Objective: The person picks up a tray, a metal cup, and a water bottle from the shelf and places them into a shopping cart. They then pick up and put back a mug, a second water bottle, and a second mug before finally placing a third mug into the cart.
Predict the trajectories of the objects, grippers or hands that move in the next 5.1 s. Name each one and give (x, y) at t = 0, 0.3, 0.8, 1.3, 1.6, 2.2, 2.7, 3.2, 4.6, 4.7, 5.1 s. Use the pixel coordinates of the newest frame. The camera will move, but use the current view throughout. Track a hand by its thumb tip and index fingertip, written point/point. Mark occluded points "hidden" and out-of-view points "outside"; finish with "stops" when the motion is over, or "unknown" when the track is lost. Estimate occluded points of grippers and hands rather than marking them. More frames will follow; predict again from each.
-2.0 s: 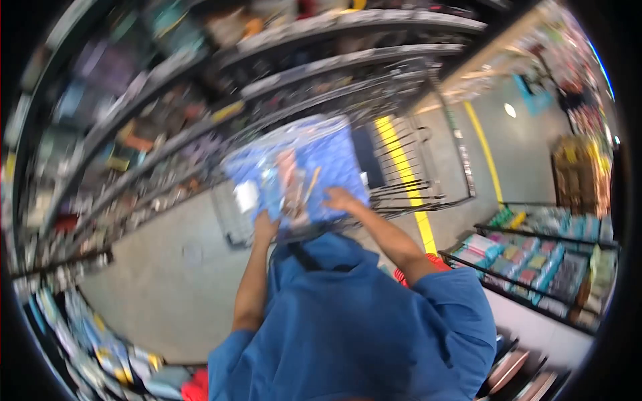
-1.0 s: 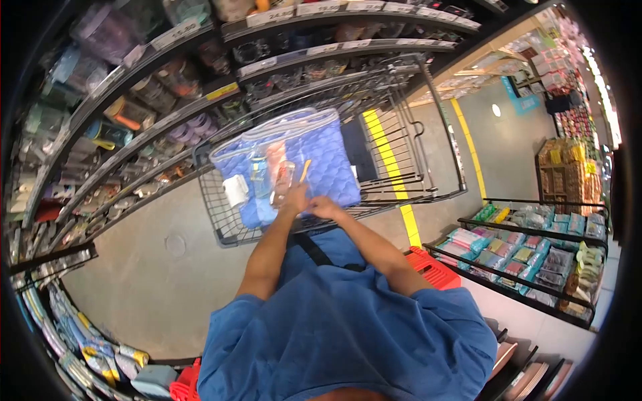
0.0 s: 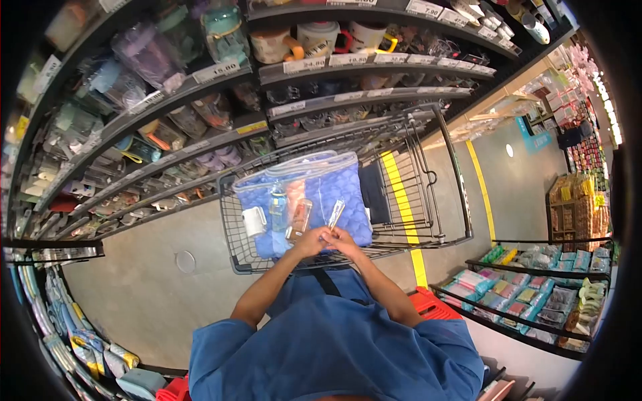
wooden tongs in clear wrapper: (335, 215) (340, 197) (313, 4) outside outside outside hidden hidden hidden hidden hidden
clear water bottle with brown lid and white handle: (299, 221) (299, 221) (299, 221) (299, 221) (299, 221) (299, 221) (298, 222) (300, 221) (321, 214) (319, 214) (316, 220)
left hand: (329, 239)/(330, 235) (333, 231)/(336, 222) (307, 174)/(300, 139) (297, 265)/(294, 254) (293, 266)/(286, 255) (291, 262)/(286, 251) (288, 248)/(283, 239) (294, 247)/(285, 228) (327, 242)/(322, 220) (319, 236)/(310, 215) (286, 223)/(282, 214)
right hand: (324, 235)/(324, 231) (332, 221)/(329, 214) (359, 33)/(351, 20) outside outside outside (316, 230)/(313, 220) (316, 247)/(317, 240) (322, 220)/(322, 225) (323, 223)/(324, 226) (331, 243)/(331, 223)

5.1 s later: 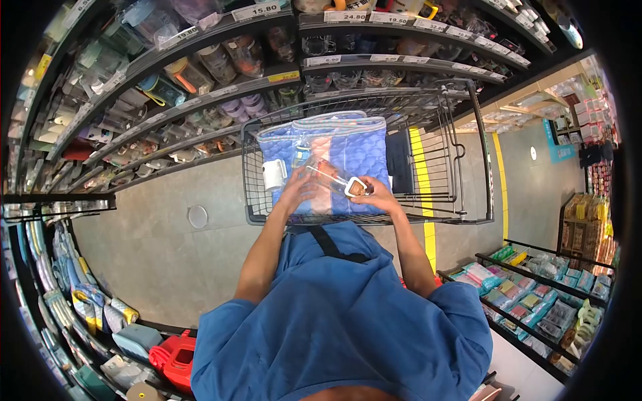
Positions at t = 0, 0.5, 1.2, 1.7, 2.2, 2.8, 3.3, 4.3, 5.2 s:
clear water bottle with brown lid and white handle: (338, 179) (320, 169) (337, 158) (328, 159) (334, 161) (304, 162) (288, 141) (272, 75) (265, 50)
left hand: (308, 174)/(305, 167) (285, 172)/(293, 162) (330, 201)/(331, 172) (336, 205)/(336, 175) (332, 190)/(335, 179) (309, 166)/(298, 139) (301, 159)/(282, 124) (269, 87)/(261, 55) (270, 73)/(252, 58)
right hand: (353, 200)/(355, 181) (352, 186)/(347, 149) (342, 170)/(349, 142) (332, 179)/(336, 151) (338, 178)/(339, 156) (318, 182)/(316, 146) (305, 167)/(301, 125) (291, 78)/(283, 52) (278, 56)/(291, 46)

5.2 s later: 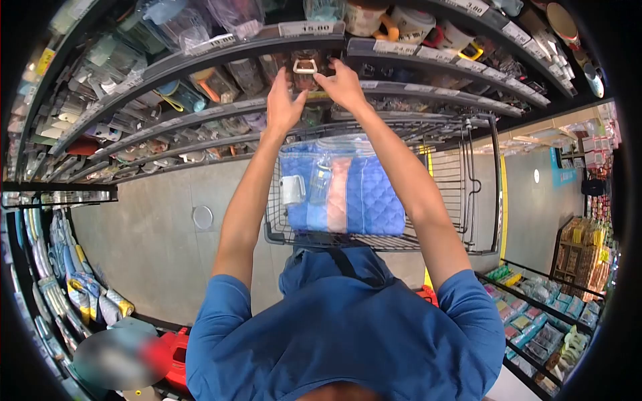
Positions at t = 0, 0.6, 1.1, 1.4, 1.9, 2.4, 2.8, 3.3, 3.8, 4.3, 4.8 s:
clear water bottle with blue lid in plastic wrap: (320, 182) (320, 182) (324, 196) (335, 198) (331, 181) (302, 126) outside outside outside (278, 18) (278, 18)
left hand: (307, 94)/(288, 75) (321, 191)/(306, 171) (323, 207)/(318, 192) (330, 210)/(322, 189) (329, 194)/(318, 160) (316, 155)/(286, 104) (269, 16)/outside outside (272, 19)/outside (275, 115)/(271, 103) (299, 218)/(289, 206)
right hand: (317, 77)/(330, 66) (329, 199)/(336, 178) (325, 211)/(328, 187) (332, 208)/(332, 189) (341, 168)/(336, 156) (328, 155)/(329, 105) (295, 6)/outside outside (303, 10)/outside (338, 144)/(336, 130) (354, 221)/(356, 215)

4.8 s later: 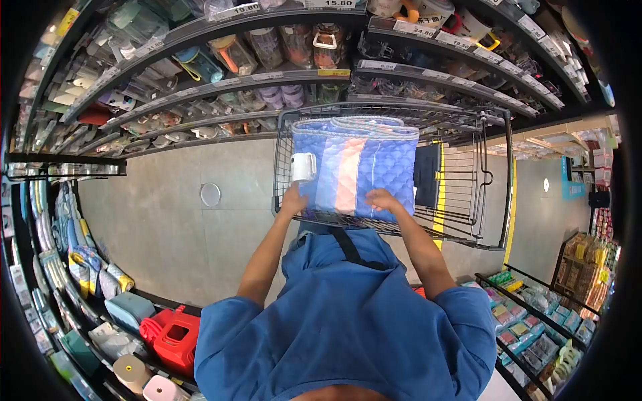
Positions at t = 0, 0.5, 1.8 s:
white mug: (302, 167) (304, 167) (338, 171)
left hand: (309, 196)/(299, 183) (306, 176)/(291, 177) (338, 189)/(330, 169)
right hand: (364, 204)/(366, 198) (348, 210)/(350, 207) (356, 180)/(349, 178)

